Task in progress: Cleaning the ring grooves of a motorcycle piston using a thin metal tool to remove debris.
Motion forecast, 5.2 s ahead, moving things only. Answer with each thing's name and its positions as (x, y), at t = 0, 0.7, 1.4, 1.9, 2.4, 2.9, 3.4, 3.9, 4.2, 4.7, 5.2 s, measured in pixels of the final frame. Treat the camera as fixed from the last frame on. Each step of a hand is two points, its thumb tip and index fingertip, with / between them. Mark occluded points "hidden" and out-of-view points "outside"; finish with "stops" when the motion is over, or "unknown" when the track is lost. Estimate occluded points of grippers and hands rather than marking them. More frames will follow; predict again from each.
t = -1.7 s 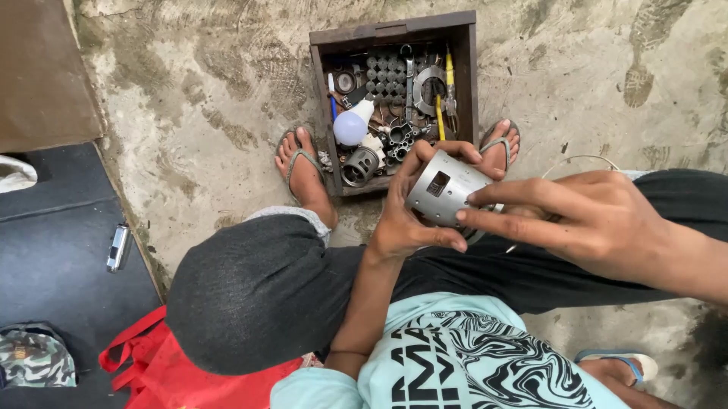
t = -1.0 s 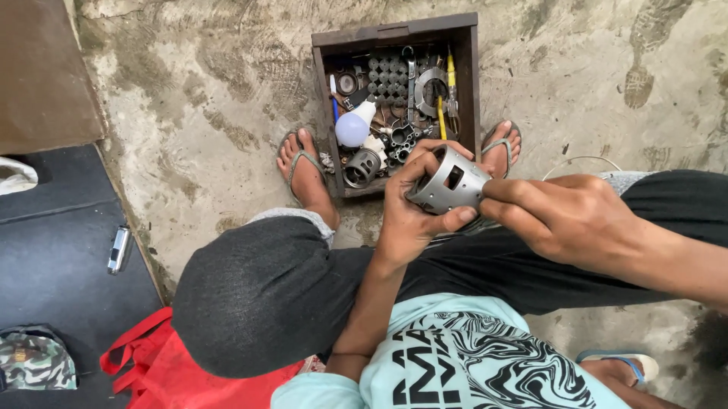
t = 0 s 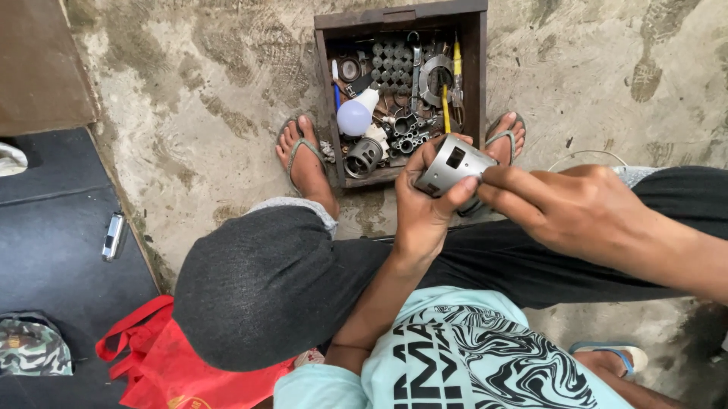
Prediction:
silver motorcycle piston: (456, 173) (475, 153) (481, 192) (432, 170) (422, 174) (376, 169) (406, 168) (459, 205) (465, 194) (455, 187) (454, 183)
thin metal pick tool: hidden hidden hidden (500, 191) (469, 202) (506, 132) (497, 144) (488, 156) (513, 174) (481, 186) (480, 186)
left hand: (475, 185)/(459, 152) (468, 207)/(449, 134) (480, 244)/(450, 183) (458, 201)/(409, 140) (444, 192)/(389, 158) (396, 176)/(350, 146) (424, 179)/(388, 142) (477, 213)/(478, 160) (457, 173)/(462, 153) (438, 162)/(448, 147) (436, 158)/(446, 146)
right hand: (522, 189)/(488, 176) (522, 183)/(503, 168) (498, 245)/(521, 175) (465, 196)/(482, 141) (450, 195)/(464, 127) (523, 163)/(514, 145) (425, 187)/(440, 139) (480, 201)/(477, 170) (560, 200)/(529, 188) (508, 248)/(499, 222) (494, 238)/(489, 217)

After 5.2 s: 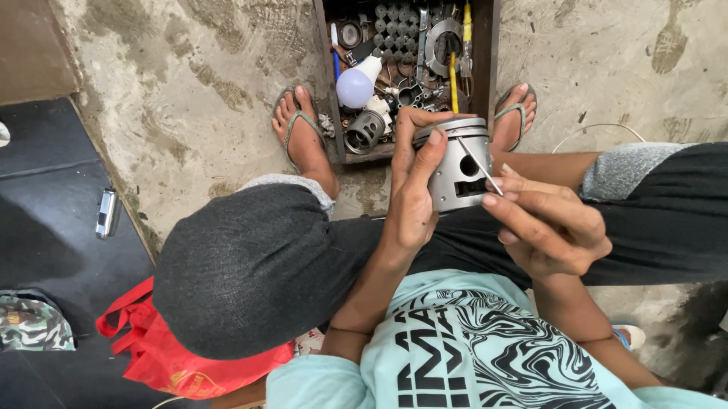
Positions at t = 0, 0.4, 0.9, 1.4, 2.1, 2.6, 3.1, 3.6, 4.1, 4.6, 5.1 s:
silver motorcycle piston: (455, 165) (452, 167) (464, 184) (465, 189) (461, 175) (462, 176) (471, 183) (476, 194) (475, 205) (481, 218) (464, 203)
thin metal pick tool: (482, 168) (479, 153) (500, 176) (516, 176) (510, 191) (505, 181) (513, 186) (513, 190) (514, 208) (525, 221) (506, 208)
left hand: (436, 138)/(447, 124) (443, 159)/(434, 120) (441, 168)/(462, 129) (460, 174)/(475, 140) (439, 149)/(452, 128) (441, 154)/(454, 130) (455, 159)/(466, 137) (455, 174)/(464, 150) (448, 184)/(462, 154) (469, 208)/(472, 167) (437, 176)/(453, 154)
right hand: (494, 224)/(491, 201) (499, 194)/(492, 179) (561, 223)/(526, 196) (566, 183)/(542, 184) (539, 223)/(543, 244) (512, 228)/(527, 244) (528, 230)/(556, 241) (536, 241)/(550, 251) (536, 286)/(535, 256) (565, 293)/(553, 275) (591, 343)/(534, 266)

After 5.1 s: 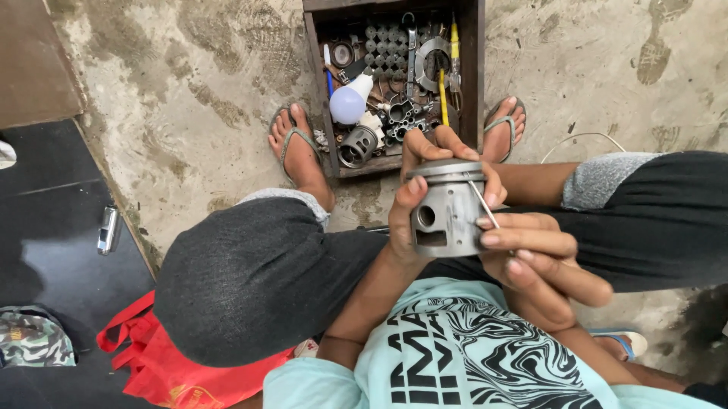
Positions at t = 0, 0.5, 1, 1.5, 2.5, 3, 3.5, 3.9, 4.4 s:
silver motorcycle piston: (449, 208) (436, 191) (467, 210) (444, 176) (443, 167) (465, 173) (480, 188) (481, 187) (492, 191)
thin metal pick tool: (488, 211) (503, 160) hidden hidden hidden hidden hidden hidden hidden
dark piston ring: hidden hidden hidden hidden (442, 164) (466, 169) (481, 171) (483, 171) (497, 177)
left hand: (423, 183)/(438, 162) (404, 167)/(424, 150) (460, 191)/(461, 167) (467, 169)/(438, 146) (465, 171)/(424, 107) (490, 191)/(471, 144) (510, 209)/(483, 149) (511, 211)/(486, 153) (525, 221)/(494, 160)
right hand: (572, 338)/(515, 266) (507, 177)/(510, 147) (500, 165)/(495, 150) (456, 108)/(450, 95) (463, 172)/(466, 164) (490, 163)/(501, 152) (523, 160)/(525, 148) (523, 160)/(523, 157) (542, 155)/(547, 162)

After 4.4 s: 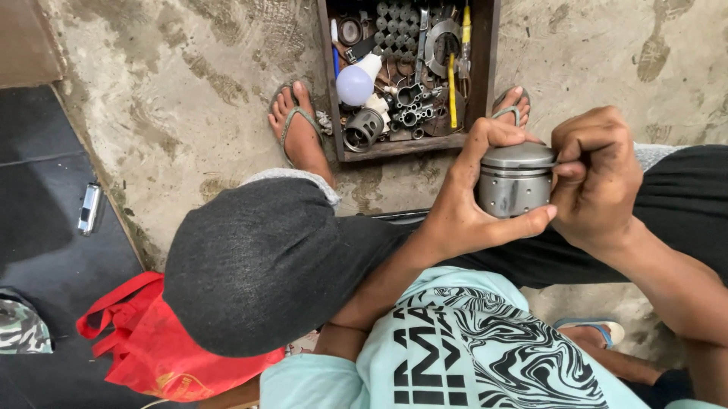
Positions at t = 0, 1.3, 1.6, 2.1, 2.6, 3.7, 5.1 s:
silver motorcycle piston: (515, 182) (521, 188) (523, 191) (482, 207) (496, 216) (490, 194) (527, 239)
dark piston ring: (518, 167) (518, 181) (523, 177) (477, 189) (499, 194) (492, 198) (548, 139)
left hand: (547, 214)/(521, 149) (546, 201)/(523, 156) (548, 204)/(524, 157) (464, 184)/(474, 158) (493, 219)/(512, 151) (520, 222)/(510, 180) (504, 273)/(544, 225)
right hand: (562, 145)/(569, 153) (571, 167)/(556, 156) (577, 159)/(560, 148) (531, 166)/(537, 168) (534, 211)/(530, 164) (537, 186)/(530, 189) (583, 148)/(593, 155)

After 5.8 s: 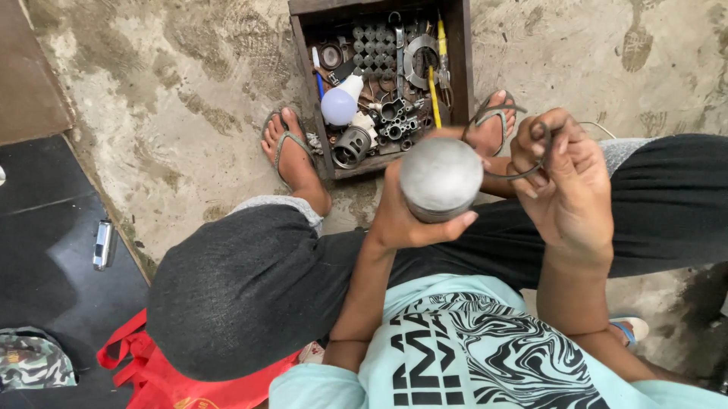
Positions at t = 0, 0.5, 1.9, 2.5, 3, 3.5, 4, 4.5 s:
silver motorcycle piston: (440, 181) (472, 189) (474, 190) (477, 211) (474, 194) (472, 200) (461, 179) (449, 169)
dark piston ring: (512, 143) (538, 167) (537, 156) (546, 175) (538, 166) (554, 181) (535, 153) (525, 125)
left hand: (466, 222)/(466, 143) (491, 227)/(484, 155) (490, 227)/(484, 157) (491, 249)/(493, 183) (487, 229)/(487, 163) (486, 244)/(493, 189) (480, 221)/(484, 164) (470, 205)/(482, 147)
right hand: (557, 140)/(542, 136) (640, 162)/(487, 134) (576, 112)/(504, 149) (588, 121)/(531, 179) (571, 114)/(523, 169) (625, 132)/(535, 188) (593, 92)/(533, 155) (570, 58)/(531, 123)

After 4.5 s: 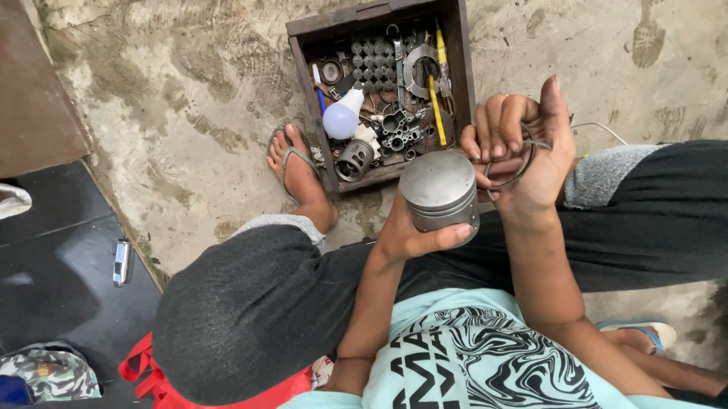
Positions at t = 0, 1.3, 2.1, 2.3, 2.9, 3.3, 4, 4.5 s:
silver motorcycle piston: (440, 195) (331, 167) (361, 173) (399, 194) (408, 234) (456, 241) (492, 227) (480, 234)
thin metal pick tool: hidden hidden (459, 84) (468, 79) (632, 212) (626, 220) (623, 244) (627, 268)
dark piston ring: (507, 159) (394, 100) stops
yellow stick-shaped tool: (437, 110) (437, 110) (426, 127) (378, 160) stops
left hand: (462, 233)/(473, 173) (363, 166)/(309, 127) (393, 183)/(374, 135) (427, 217)/(404, 134) (437, 263)/(404, 177) (479, 297)/(453, 149) (533, 273)/(495, 181) (537, 270)/(491, 188)
right hand: (558, 83)/(521, 149) (434, 116)/(438, 121) (456, 90)/(457, 91) (480, 60)/(504, 40) (681, 246)/(645, 229) (669, 229)/(630, 202) (572, 234)/(559, 239) (556, 255)/(552, 254)

